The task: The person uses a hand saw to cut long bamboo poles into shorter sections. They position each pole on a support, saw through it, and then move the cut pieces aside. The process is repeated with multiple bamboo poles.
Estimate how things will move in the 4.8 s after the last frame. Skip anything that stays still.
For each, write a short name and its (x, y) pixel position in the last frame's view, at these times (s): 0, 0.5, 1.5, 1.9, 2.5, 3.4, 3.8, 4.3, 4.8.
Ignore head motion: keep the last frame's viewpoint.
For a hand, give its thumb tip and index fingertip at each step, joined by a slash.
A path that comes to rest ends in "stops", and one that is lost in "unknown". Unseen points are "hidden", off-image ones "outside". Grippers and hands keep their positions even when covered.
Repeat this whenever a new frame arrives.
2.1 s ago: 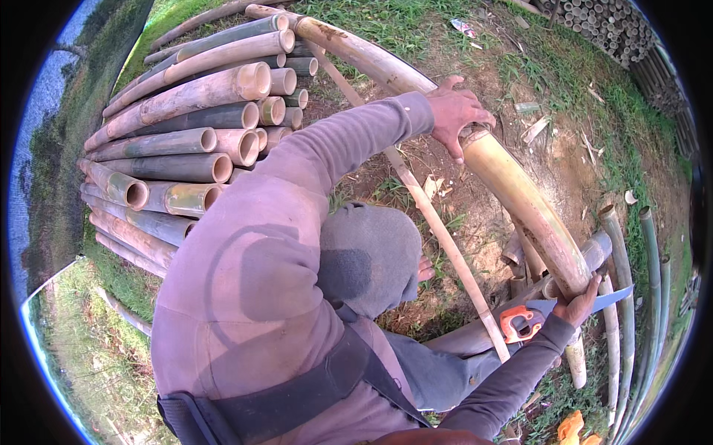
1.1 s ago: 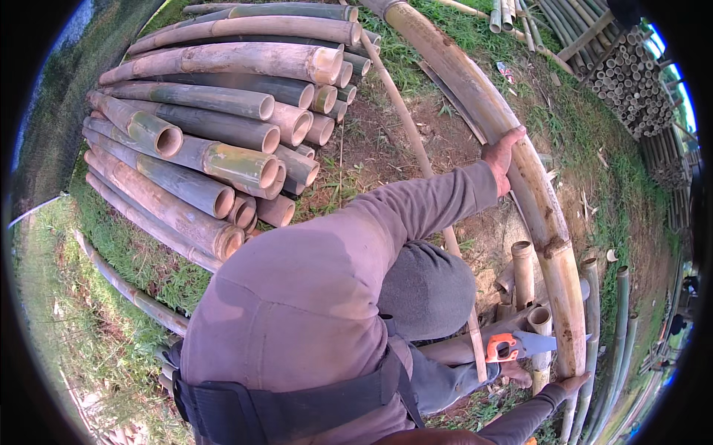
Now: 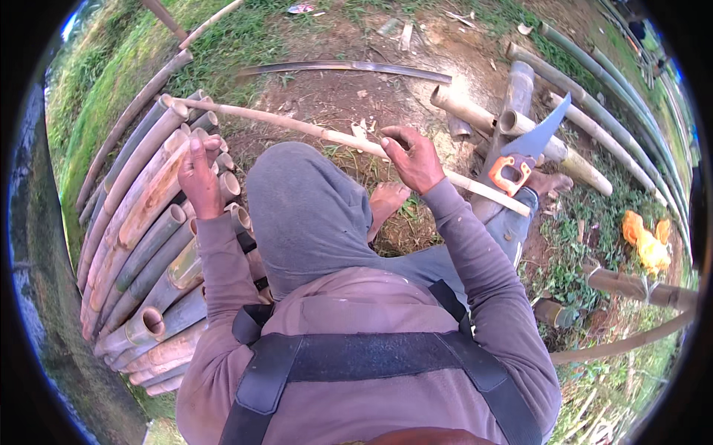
thick bamboo pole with yellow-green node: (557, 151) (557, 151) (440, 95) (446, 116) stops
hand saw with orange handle: (529, 147) (535, 155) (535, 268) (533, 240) stops
split bamboo strip: (351, 67) (351, 67) (351, 67) (351, 67) (368, 52) (400, 55) (395, 106) (414, 111) (462, 98)
left hand: (200, 138)/(211, 132) (452, 113)/(456, 95) (294, 43)/(291, 48) (334, 106)/(313, 91) (337, 84)/(340, 71) (407, 75)/(423, 75) (431, 130)/(440, 117) (459, 141)/(464, 123) (455, 126)/(461, 110)
right hand: (388, 144)/(389, 132) (513, 169)/(520, 171) (526, 277)/(527, 283) (521, 228)/(534, 223) (465, 193)/(480, 176) (508, 129)/(524, 109) (517, 174)/(525, 154) (539, 171)/(544, 153) (555, 187)/(570, 182)

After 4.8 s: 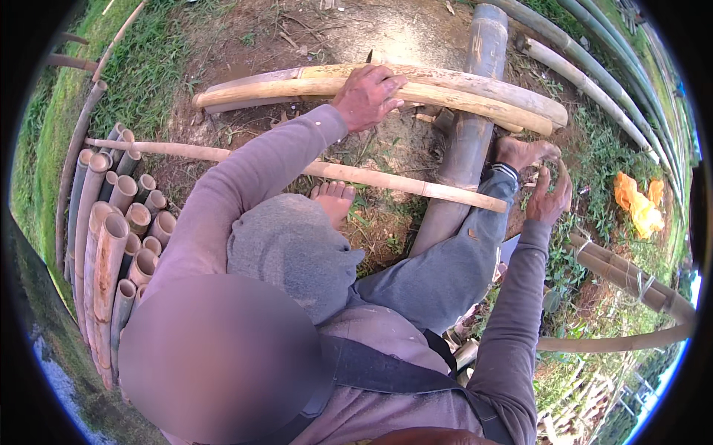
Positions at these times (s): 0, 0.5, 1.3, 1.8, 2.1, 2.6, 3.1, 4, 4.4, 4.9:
thick bamboo pole with yellow-green node: (403, 76) (403, 76) (403, 76) (403, 76) (403, 76) (403, 76) (403, 76) (383, 78) (352, 78) (373, 77)
hand saw with orange handle: (509, 251) (513, 246) (513, 249) (545, 235) (553, 197) (556, 184) (555, 191) (578, 217) (548, 189) (546, 178)
split bamboo strip: (384, 89) (405, 79) (389, 77) (407, 78) (404, 78) (402, 79) (399, 76) (304, 141) stops
left hand: (399, 102)/(405, 79) (391, 91)/(397, 72) (401, 93)/(406, 75) (389, 90)/(397, 71) (390, 90)/(399, 71) (389, 89)/(398, 70) (389, 88)/(399, 69) (351, 95)/(360, 59) (303, 102)/(320, 60) (331, 91)/(354, 51)
right hand: (542, 168)/(560, 160) (485, 223)/(486, 225) (483, 273)/(481, 276) (518, 261)/(533, 258) (534, 230)/(548, 220) (536, 212)/(551, 201) (539, 220)/(552, 208) (550, 258)/(578, 245) (535, 248)/(559, 241) (530, 238)/(542, 234)

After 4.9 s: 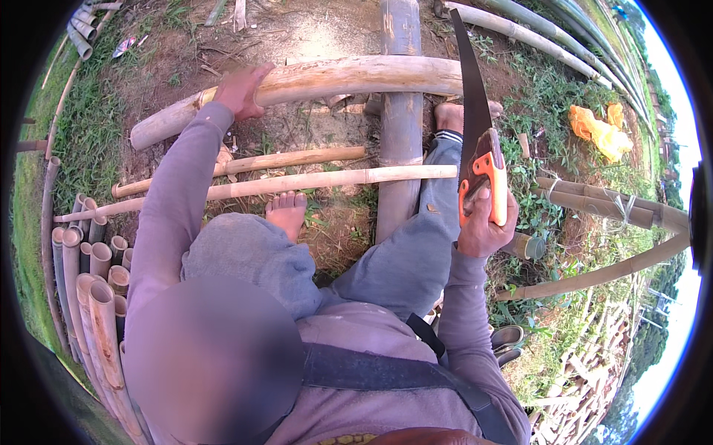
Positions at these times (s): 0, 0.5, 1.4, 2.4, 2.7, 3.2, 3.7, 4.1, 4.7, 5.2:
hand saw with orange handle: (478, 128) (475, 134) (473, 102) (472, 137) (464, 96) (466, 95) (479, 89) (481, 86) (479, 74) (481, 92)
left hand: (257, 108)/(269, 63) (288, 103)/(321, 55) (371, 78)/(364, 41) (439, 62)/(399, 45) (440, 63)/(402, 46) (406, 77)/(385, 33) (349, 96)/(351, 53) (351, 92)/(350, 56) (355, 91)/(352, 58) (356, 90)/(353, 56)
right hand: (484, 192)/(496, 185) (466, 193)/(486, 181) (479, 153)/(495, 138) (486, 191)/(493, 172) (481, 145)/(492, 130) (481, 142)/(490, 127) (499, 137)/(505, 124) (501, 129)/(506, 118) (499, 124)/(505, 111) (497, 138)/(507, 125)

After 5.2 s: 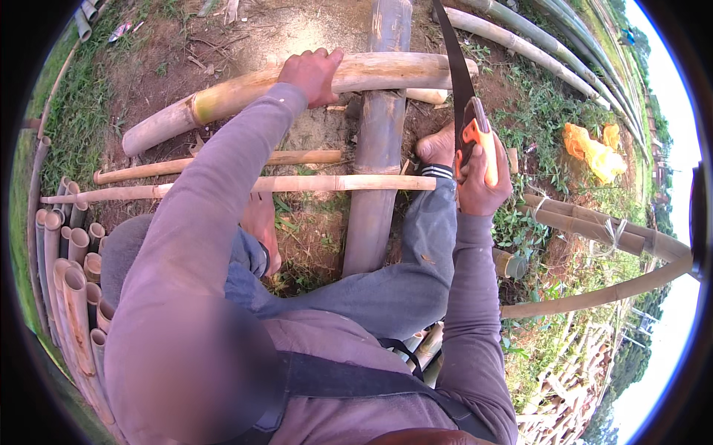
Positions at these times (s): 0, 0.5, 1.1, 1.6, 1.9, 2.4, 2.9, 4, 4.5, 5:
hand saw with orange handle: (465, 98) (466, 130) (463, 74) (464, 65) (480, 179) (472, 157) (467, 138) (467, 156) (464, 114) (463, 93)
right hand: (479, 147)/(491, 134) (480, 184)/(490, 168) (482, 120)/(485, 123) (482, 104)/(484, 108) (487, 235)/(491, 233) (480, 222)/(483, 220) (474, 198)/(478, 196) (470, 220)/(472, 218) (473, 173)/(475, 173) (473, 151)/(476, 151)

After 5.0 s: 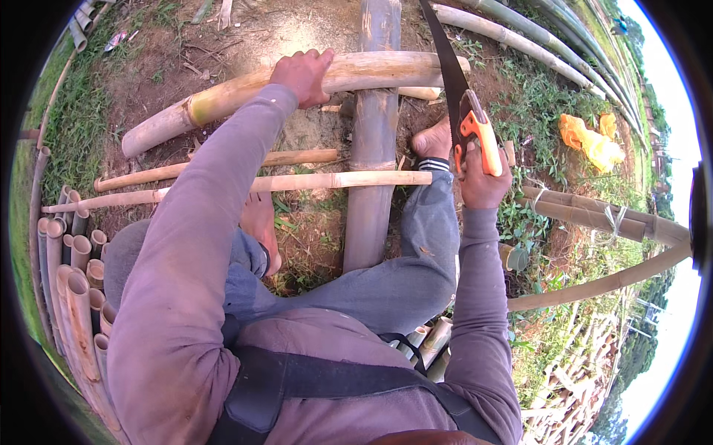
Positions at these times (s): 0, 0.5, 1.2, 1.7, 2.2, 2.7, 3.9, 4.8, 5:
thick bamboo pole with yellow-green node: (281, 81) (276, 87) (231, 100) stops
hand saw with orange handle: (457, 89) (449, 99) (380, 99) (394, 160) (395, 175) (398, 181) (389, 143) (392, 196) (381, 117)
left hand: (324, 88)/(327, 51) (315, 100)/(319, 62) (260, 110)/(265, 65) (283, 106)/(286, 66) stops
right hand: (469, 146)/(472, 146) (473, 156)/(475, 147) (393, 161)/(411, 136) (414, 224)/(427, 197) (408, 241)/(421, 218) (411, 249)/(426, 223) (405, 201)/(418, 180) (407, 246)/(417, 221) (399, 172)/(411, 153)

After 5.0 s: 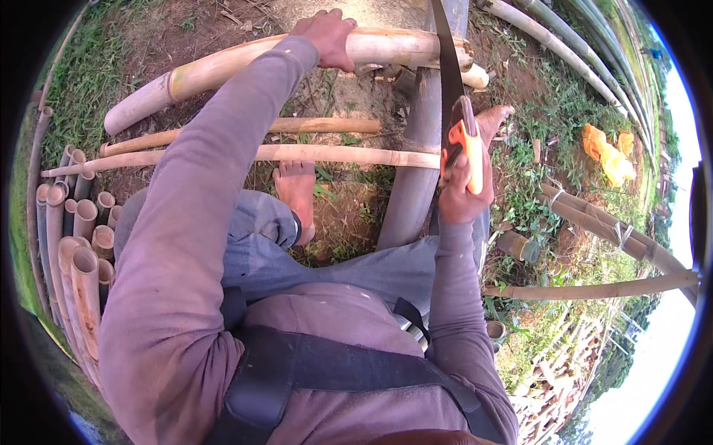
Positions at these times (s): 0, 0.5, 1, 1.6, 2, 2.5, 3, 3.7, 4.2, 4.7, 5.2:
hand saw with orange handle: (453, 98) (450, 110) (452, 59) (454, 72) (452, 145) (450, 135) (451, 145) (448, 51) (449, 44) (454, 105) (449, 132)
left hand: (342, 65)/(348, 23) (340, 54)/(346, 17) (311, 62)/(314, 25) (317, 63)/(316, 28) (313, 62)/(314, 26) (312, 56)/(310, 20) (311, 59)/(312, 20) (310, 62)/(311, 22) (304, 60)/(311, 22) stops
right hand: (466, 154)/(475, 137) (456, 173)/(467, 157) (464, 112)/(475, 96) (466, 138)/(473, 123) (459, 196)/(468, 176) (460, 187)/(472, 165) (457, 196)/(469, 175) (459, 104)/(471, 89) (466, 91)/(477, 77) (464, 158)/(477, 140) (456, 188)/(469, 170)

